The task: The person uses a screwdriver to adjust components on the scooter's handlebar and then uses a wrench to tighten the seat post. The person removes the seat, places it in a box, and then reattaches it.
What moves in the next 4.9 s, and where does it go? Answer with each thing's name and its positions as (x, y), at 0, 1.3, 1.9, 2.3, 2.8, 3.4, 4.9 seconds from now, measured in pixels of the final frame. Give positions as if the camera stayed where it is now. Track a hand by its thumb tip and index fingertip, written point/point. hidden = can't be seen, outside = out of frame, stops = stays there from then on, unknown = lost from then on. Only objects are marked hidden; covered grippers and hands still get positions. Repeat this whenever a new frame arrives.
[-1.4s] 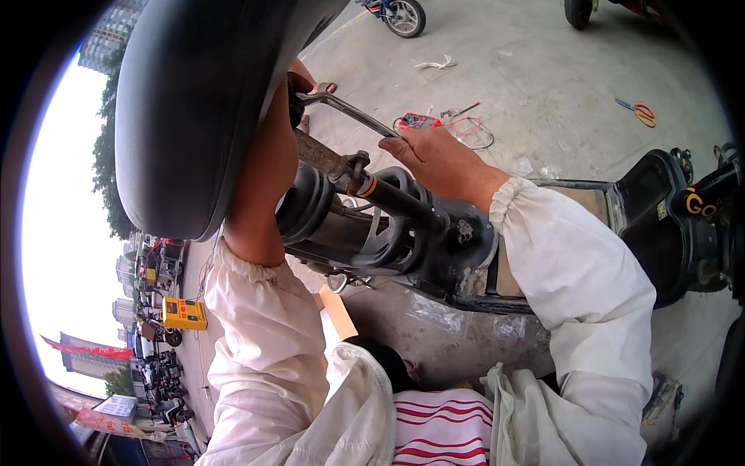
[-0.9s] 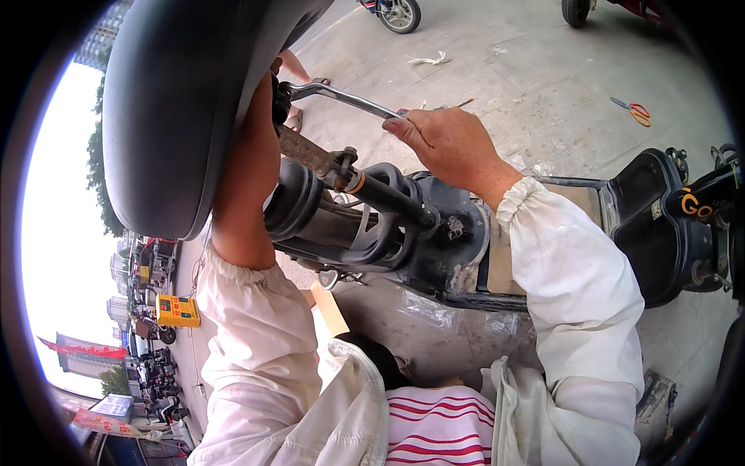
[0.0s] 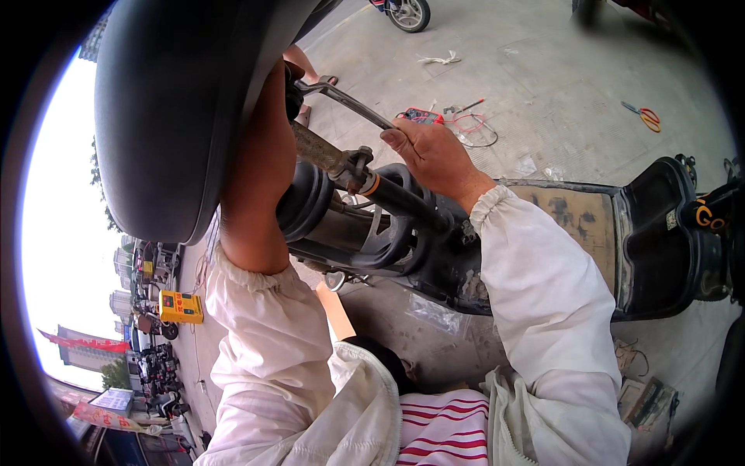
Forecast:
silver offset ring wrench: (355, 106) (365, 123) (446, 89) (454, 179) (399, 125) (439, 155) (484, 35)
left hand: (260, 56)/(244, 31) (281, 91)/(265, 62) (351, 106)/(330, 74) (285, 203)/(305, 141) (305, 133)/(316, 111) (332, 139)/(338, 131) (303, 118)/(335, 105)
right hand: (383, 133)/(400, 143) (376, 146)/(389, 156) (455, 83)/(494, 116) (508, 192)/(528, 189) (449, 139)/(515, 138) (428, 222)/(456, 121) (502, 178)/(544, 27)

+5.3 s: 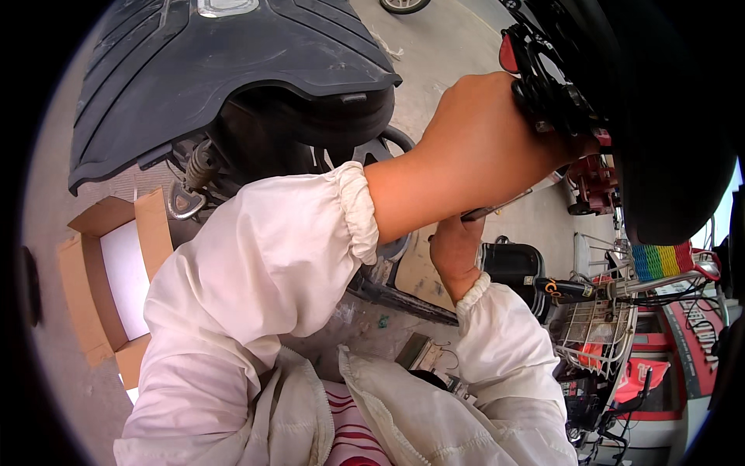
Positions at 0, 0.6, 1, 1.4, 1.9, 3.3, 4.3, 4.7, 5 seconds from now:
silver offset ring wrench: (505, 203) (557, 186) (573, 172) (565, 196) (488, 168) (611, 217) (509, 176) (562, 184) (579, 182)
left hand: (574, 146)/(558, 128) (564, 126)/(553, 113) (561, 126)/(539, 115) (552, 138)/(542, 126) (533, 134)/(525, 121) (478, 110)/(504, 110) (547, 147)/(533, 116) (535, 119)/(524, 113) (541, 121)/(528, 111)
right hand: (450, 192)/(467, 170) (550, 234)/(547, 234) (578, 220)/(577, 233) (542, 241)/(526, 207) (447, 198)/(442, 193) (598, 230)/(592, 232) (498, 224)/(475, 242) (577, 229)/(566, 258) (599, 212)/(588, 245)

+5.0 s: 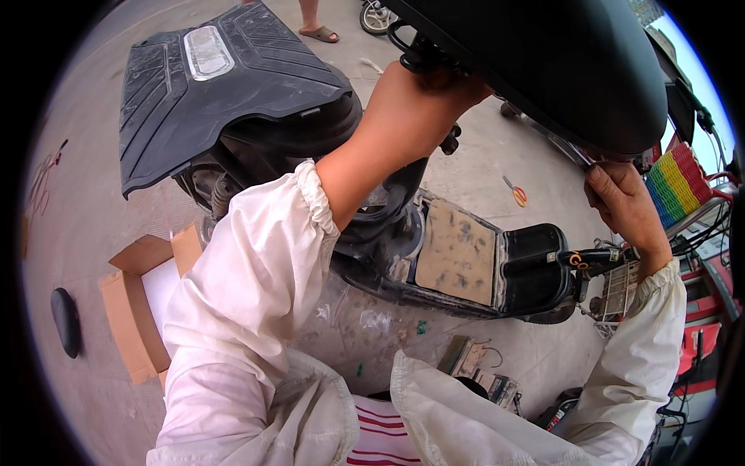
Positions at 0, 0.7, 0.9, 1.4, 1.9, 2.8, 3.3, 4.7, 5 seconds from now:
silver offset ring wrench: (559, 142) (465, 163) (458, 141) (537, 139) (543, 196) (508, 145) (537, 157) (407, 367) (388, 358)
left hand: (487, 92)/(477, 88) (464, 114)/(472, 101) (481, 92)/(473, 90) (476, 92)/(475, 88) (436, 113)/(444, 106) (466, 93)/(468, 84) (425, 96)/(437, 91) (276, 381)/(277, 348) (374, 388)/(388, 285)
right hand: (586, 164)/(589, 204) (435, 182)/(424, 209) (455, 190)/(436, 206) (569, 176)/(574, 210) (531, 197)/(542, 228) (545, 187)/(546, 220) (564, 184)/(571, 225) (426, 371)/(438, 371) (401, 372)/(396, 382)

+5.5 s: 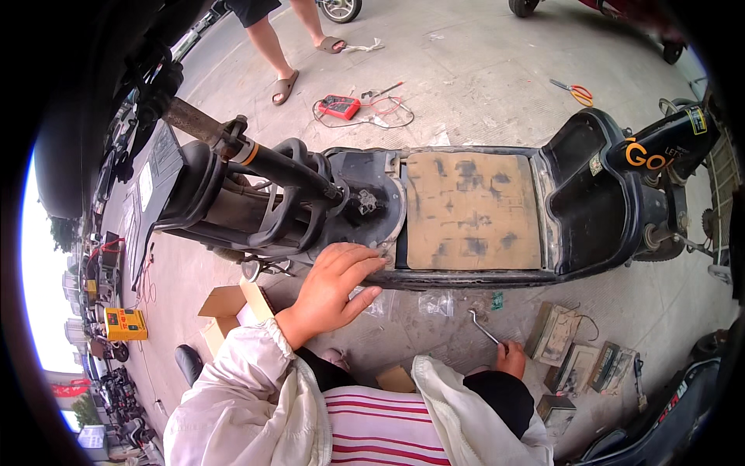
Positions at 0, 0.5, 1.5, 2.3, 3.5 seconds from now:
black footboard cover with silver plate: (154, 189) (154, 189) (136, 291) (383, 217) (459, 203)
left hand: (375, 291)/(381, 260) (407, 291)/(412, 254) (152, 327)/(155, 303) (327, 299)/(342, 299) (457, 252)/(475, 273)
right hand: (499, 345)/(503, 341) (513, 284)/(510, 283) (306, 332)/(307, 312) (533, 247)/(512, 249) (527, 284)/(522, 283)

